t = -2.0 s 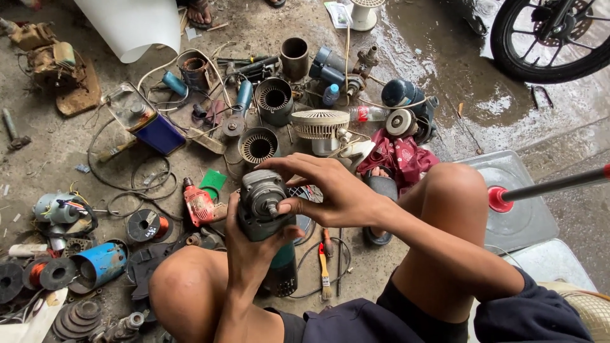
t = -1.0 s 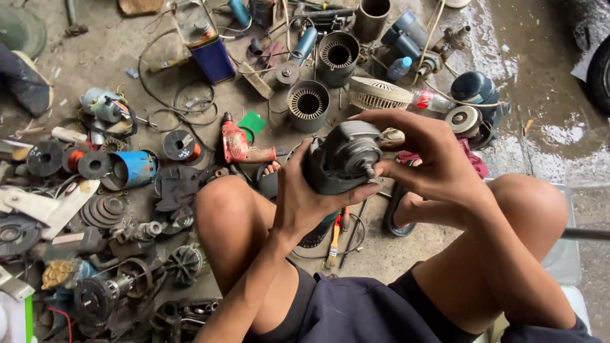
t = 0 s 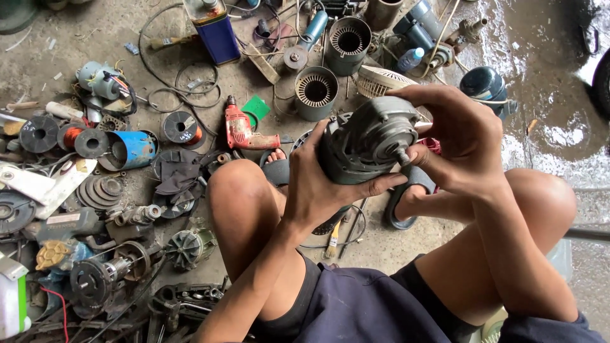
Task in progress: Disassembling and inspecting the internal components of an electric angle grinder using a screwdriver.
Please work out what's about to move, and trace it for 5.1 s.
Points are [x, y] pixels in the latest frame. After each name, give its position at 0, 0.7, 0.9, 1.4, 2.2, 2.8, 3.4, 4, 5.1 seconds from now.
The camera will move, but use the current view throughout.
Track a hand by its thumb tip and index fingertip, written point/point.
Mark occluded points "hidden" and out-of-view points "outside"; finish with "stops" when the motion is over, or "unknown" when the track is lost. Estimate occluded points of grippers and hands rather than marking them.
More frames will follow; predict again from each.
teal angle grinder with grey metal head: [366, 149] [366, 149] [374, 145] [357, 150] [340, 157] [335, 150] [334, 148] [326, 141] [314, 137]
left hand: [395, 183]/[357, 132] [393, 180]/[352, 126] [397, 181]/[353, 133] [395, 180]/[347, 107] [383, 169]/[343, 120] [375, 161]/[329, 118] [373, 162]/[324, 115] [362, 155]/[320, 111] [348, 159]/[298, 110]
right hand: [400, 156]/[403, 94] [408, 157]/[408, 97] [415, 153]/[418, 95] [391, 165]/[383, 102] [396, 148]/[384, 98] [383, 140]/[390, 134] [387, 134]/[389, 135] [377, 118]/[378, 108] [325, 126]/[329, 123]

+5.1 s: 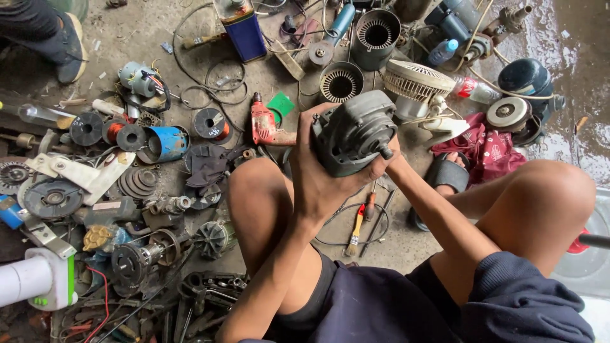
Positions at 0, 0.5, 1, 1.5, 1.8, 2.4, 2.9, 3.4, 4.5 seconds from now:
teal angle grinder with grey metal head: [351, 136] [352, 133] [361, 161] [375, 188] [375, 185] [377, 184] [383, 187] [389, 189] [383, 188]
left hand: [387, 160]/[336, 108] [387, 153]/[336, 108] [387, 194]/[367, 127] [394, 241]/[391, 151] [392, 235]/[389, 148] [399, 229]/[393, 145] [400, 227]/[398, 151] [407, 227]/[408, 154] [400, 223]/[399, 150]
right hand: [357, 121]/[361, 117] [405, 41]/[420, 15] [441, 100]/[437, 90] [437, 165]/[437, 149] [435, 186]/[437, 158] [440, 166]/[429, 158] [441, 169]/[441, 159] [448, 167]/[441, 160] [436, 169]/[431, 155]

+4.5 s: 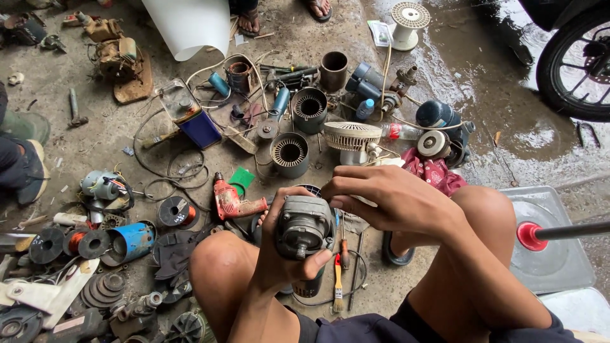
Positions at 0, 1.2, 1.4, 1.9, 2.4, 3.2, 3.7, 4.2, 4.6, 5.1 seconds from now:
teal angle grinder with grey metal head: [305, 231] [311, 234] [311, 234] [313, 235] [310, 232] [315, 232] [314, 232] [308, 223] [305, 219] [319, 241]
left hand: [324, 257]/[311, 198] [329, 260]/[319, 202] [331, 261]/[318, 203] [333, 261]/[320, 202] [331, 258]/[316, 200] [334, 255]/[320, 200] [338, 255]/[317, 202] [344, 249]/[308, 190] [338, 239]/[305, 192] [327, 237]/[297, 205]
right hand: [337, 206]/[332, 196] [340, 215]/[343, 208] [336, 213]/[341, 205] [345, 211]/[349, 205] [337, 209]/[340, 199] [347, 209]/[334, 201] [345, 207]/[340, 203] [329, 246]/[311, 184] [324, 237]/[307, 178] [341, 209]/[326, 205]

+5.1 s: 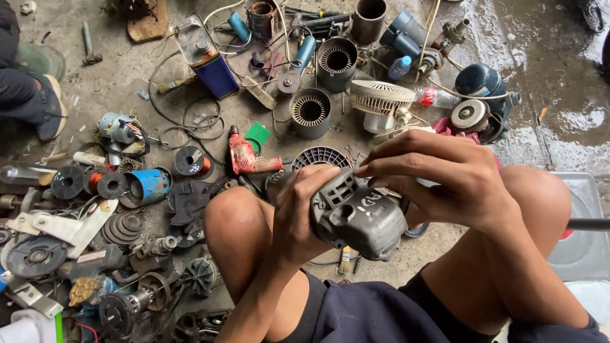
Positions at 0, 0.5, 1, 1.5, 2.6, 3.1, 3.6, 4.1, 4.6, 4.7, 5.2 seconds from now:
teal angle grinder with grey metal head: [355, 213] [356, 214] [351, 234] [355, 236] [342, 191] [342, 182] [345, 179] [347, 174] [344, 171] [341, 175] [331, 196]
left hand: [360, 210]/[334, 172] [360, 214]/[335, 172] [355, 231]/[326, 191] [360, 229]/[328, 188] [363, 220]/[319, 155] [371, 212]/[321, 155] [367, 209]/[316, 149] [374, 214]/[325, 154] [376, 231]/[339, 155] [375, 229]/[337, 149] [364, 232]/[340, 159]
right hand: [385, 181]/[369, 175] [375, 174]/[369, 170] [410, 288]/[368, 173] [393, 303]/[357, 227] [370, 212]/[350, 160] [369, 187]/[352, 146] [351, 207]/[363, 136] [352, 203]/[365, 124] [338, 196]/[348, 124] [332, 198]/[342, 134] [377, 143]/[373, 130]

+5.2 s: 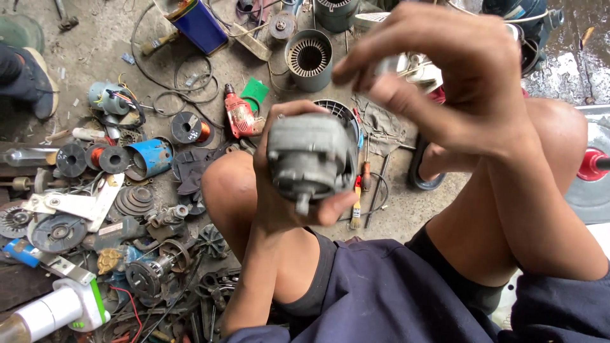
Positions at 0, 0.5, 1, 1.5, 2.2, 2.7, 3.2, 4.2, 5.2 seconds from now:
teal angle grinder with grey metal head: [311, 160] [314, 175] [315, 169] [315, 167] [327, 181] [324, 174] [354, 173] [355, 165] [353, 165]
left hand: [351, 198]/[319, 113] [347, 222]/[331, 128] [351, 214]/[330, 121] [345, 214]/[336, 125] [298, 185]/[348, 120] [331, 201]/[344, 121] [382, 203]/[339, 133] [378, 193]/[338, 129] [375, 188]/[333, 130]
right hand: [359, 88]/[351, 71] [354, 141]/[363, 126] [360, 130]/[368, 122] [374, 136]/[370, 129] [383, 136]/[380, 132] [374, 140]/[376, 131] [393, 189]/[376, 174] [370, 199]/[355, 182] [360, 200]/[339, 170]

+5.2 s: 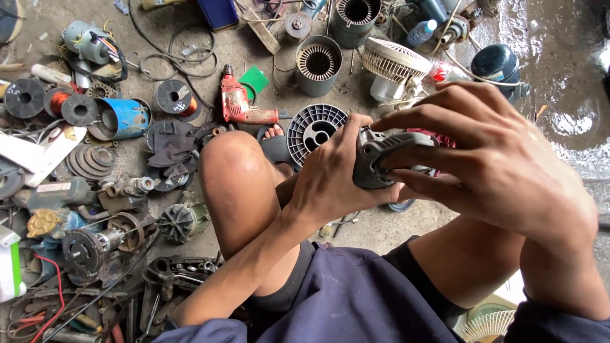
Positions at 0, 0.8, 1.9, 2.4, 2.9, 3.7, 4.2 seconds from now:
teal angle grinder with grey metal head: [389, 158] [303, 142] [321, 132] [356, 151] [376, 151] [364, 126] [368, 124]
orange-handled screwdriver: [375, 174] [375, 174] [386, 158] [422, 117] [449, 75] [434, 88] [423, 83]
left hand: [395, 187]/[369, 121] [337, 149]/[300, 100] [337, 117]/[329, 93] [382, 162]/[362, 116] [403, 189]/[394, 105] [405, 172]/[360, 100] [412, 167]/[358, 95]
right hand: [397, 192]/[383, 158] [396, 53]/[401, 67] [377, 151]/[373, 167] [387, 144]/[393, 101] [435, 121]/[427, 107] [413, 134]/[424, 129] [406, 130]/[413, 118]

